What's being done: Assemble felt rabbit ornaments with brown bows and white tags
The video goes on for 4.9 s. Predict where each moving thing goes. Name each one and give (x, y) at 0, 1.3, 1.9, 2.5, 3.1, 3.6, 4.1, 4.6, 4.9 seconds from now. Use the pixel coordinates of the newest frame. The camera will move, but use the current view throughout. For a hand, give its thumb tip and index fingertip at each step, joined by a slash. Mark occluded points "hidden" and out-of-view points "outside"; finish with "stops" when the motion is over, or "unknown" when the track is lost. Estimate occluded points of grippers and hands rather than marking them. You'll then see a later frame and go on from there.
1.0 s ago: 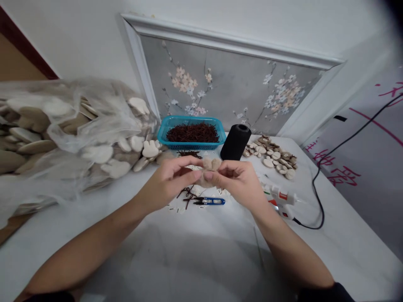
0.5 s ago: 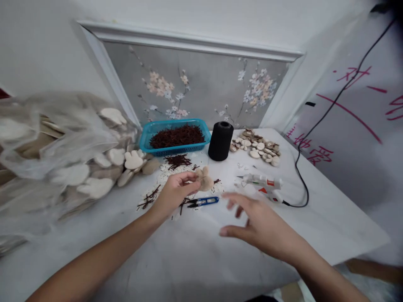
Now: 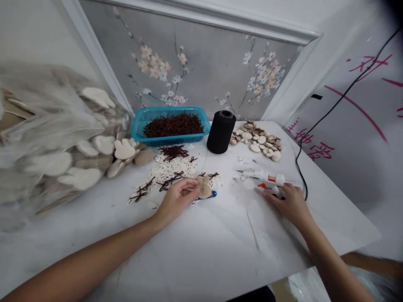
felt rabbit ornament: (204, 188) (210, 196) (211, 196) (211, 197) (212, 197) (212, 197) (206, 189) (211, 198) (216, 211)
white hot glue gun: (268, 180) (250, 196) (250, 197) (250, 196) (249, 196) (249, 195) (265, 188) (271, 180) (268, 183)
left hand: (203, 188)/(200, 185) (206, 197)/(205, 197) (206, 197)/(205, 197) (207, 196)/(206, 196) (207, 197)/(207, 195) (206, 196)/(207, 194) (202, 188)/(197, 184) (206, 198)/(200, 196) (210, 210)/(206, 212)
right hand: (264, 193)/(274, 192) (242, 205)/(256, 218) (244, 205)/(258, 219) (245, 205)/(255, 216) (246, 205)/(258, 216) (246, 204)/(258, 217) (255, 193)/(265, 206) (263, 185)/(272, 192) (280, 198)/(305, 199)

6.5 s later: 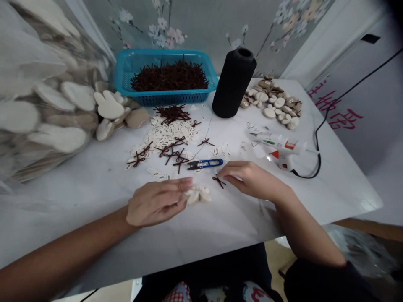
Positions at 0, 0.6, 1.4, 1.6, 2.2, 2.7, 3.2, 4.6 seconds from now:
felt rabbit ornament: (198, 195) (201, 180) (199, 175) (199, 172) (198, 173) (198, 174) stops
white hot glue gun: (282, 148) (282, 148) (282, 148) (282, 148) (250, 181) (249, 180) (251, 179) (287, 152)
left hand: (187, 201)/(183, 198) (195, 182)/(189, 177) (194, 176)/(188, 172) (194, 176)/(187, 171) (195, 177)/(188, 172) stops
right hand: (228, 176)/(218, 181) (230, 160)/(227, 159) unknown

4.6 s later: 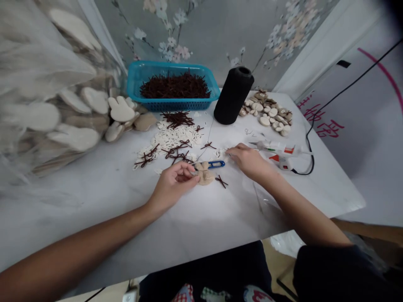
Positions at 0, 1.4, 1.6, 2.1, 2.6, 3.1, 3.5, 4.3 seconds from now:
brown bow: (222, 180) (222, 180) (222, 180) (222, 180) (222, 180) (222, 180) (222, 180) (217, 193)
small white tag: hidden (229, 157) (228, 162) (212, 179) stops
right hand: (235, 155)/(226, 153) (235, 157)/(232, 160) (231, 162)/(229, 162) (217, 177)/(214, 178) (216, 174)/(222, 158) (230, 170)/(226, 163) (229, 184)/(222, 183) (227, 191)/(223, 193)

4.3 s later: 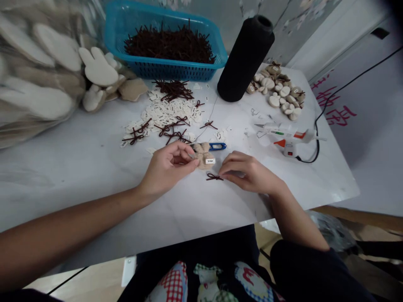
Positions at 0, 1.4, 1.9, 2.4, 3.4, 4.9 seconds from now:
felt rabbit ornament: (203, 157) (210, 173) (211, 173) (211, 172) (212, 172) (201, 144)
brown bow: (215, 177) (211, 168) (211, 168) (210, 168) (211, 167) hidden
small white tag: (210, 161) (214, 178) (214, 178) (215, 178) (214, 175) hidden
left hand: (199, 162)/(194, 157) (206, 173)/(202, 161) (207, 173)/(207, 163) (208, 172)/(207, 171) (205, 171)/(206, 173) (197, 151)/(199, 150)
right hand: (226, 175)/(221, 177) (219, 170)/(215, 174) (217, 169)/(214, 165) (215, 168)/(217, 154) (214, 165)/(216, 149) (220, 142)/(210, 133)

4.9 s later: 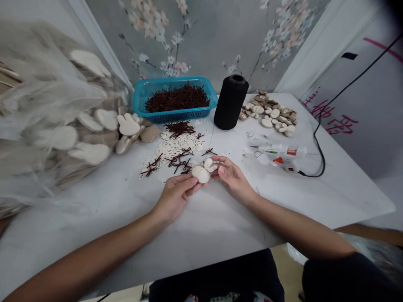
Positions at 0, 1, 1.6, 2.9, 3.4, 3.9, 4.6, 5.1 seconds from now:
felt rabbit ornament: (204, 171) (212, 177) (210, 186) (209, 189) (211, 188) (211, 188) (206, 206) (208, 197)
brown bow: hidden (213, 174) (210, 184) (211, 192) (210, 189) (205, 191) (196, 211) (204, 202)
small white tag: hidden (211, 183) (210, 194) hidden hidden hidden hidden hidden
left hand: (200, 178)/(203, 176) (202, 194)/(206, 179) (208, 189)/(206, 187) (209, 191)/(206, 190) (209, 192)/(208, 189) (206, 193)/(205, 187) (199, 204)/(204, 208) (201, 197)/(211, 197)
right hand: (218, 169)/(211, 160) (211, 186)/(207, 174) (210, 195)/(212, 162) (208, 200)/(215, 159) (210, 197)/(218, 156) (210, 195)/(210, 189) (216, 215)/(206, 197) (223, 172)/(220, 162)

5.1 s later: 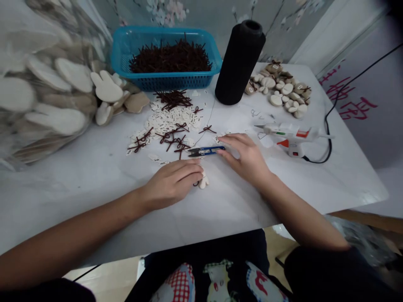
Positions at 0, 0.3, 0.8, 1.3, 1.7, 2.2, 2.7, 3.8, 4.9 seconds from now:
blue thread snips: (207, 151) (205, 150) (227, 155) (213, 177) stops
left hand: (192, 178)/(204, 179) (192, 191)/(206, 188) (188, 185)/(202, 189) (191, 185)/(203, 186) (192, 183)/(201, 184) stops
right hand: (220, 152)/(216, 141) (211, 154)/(211, 149) (239, 158)/(226, 151) (229, 177)/(215, 177) stops

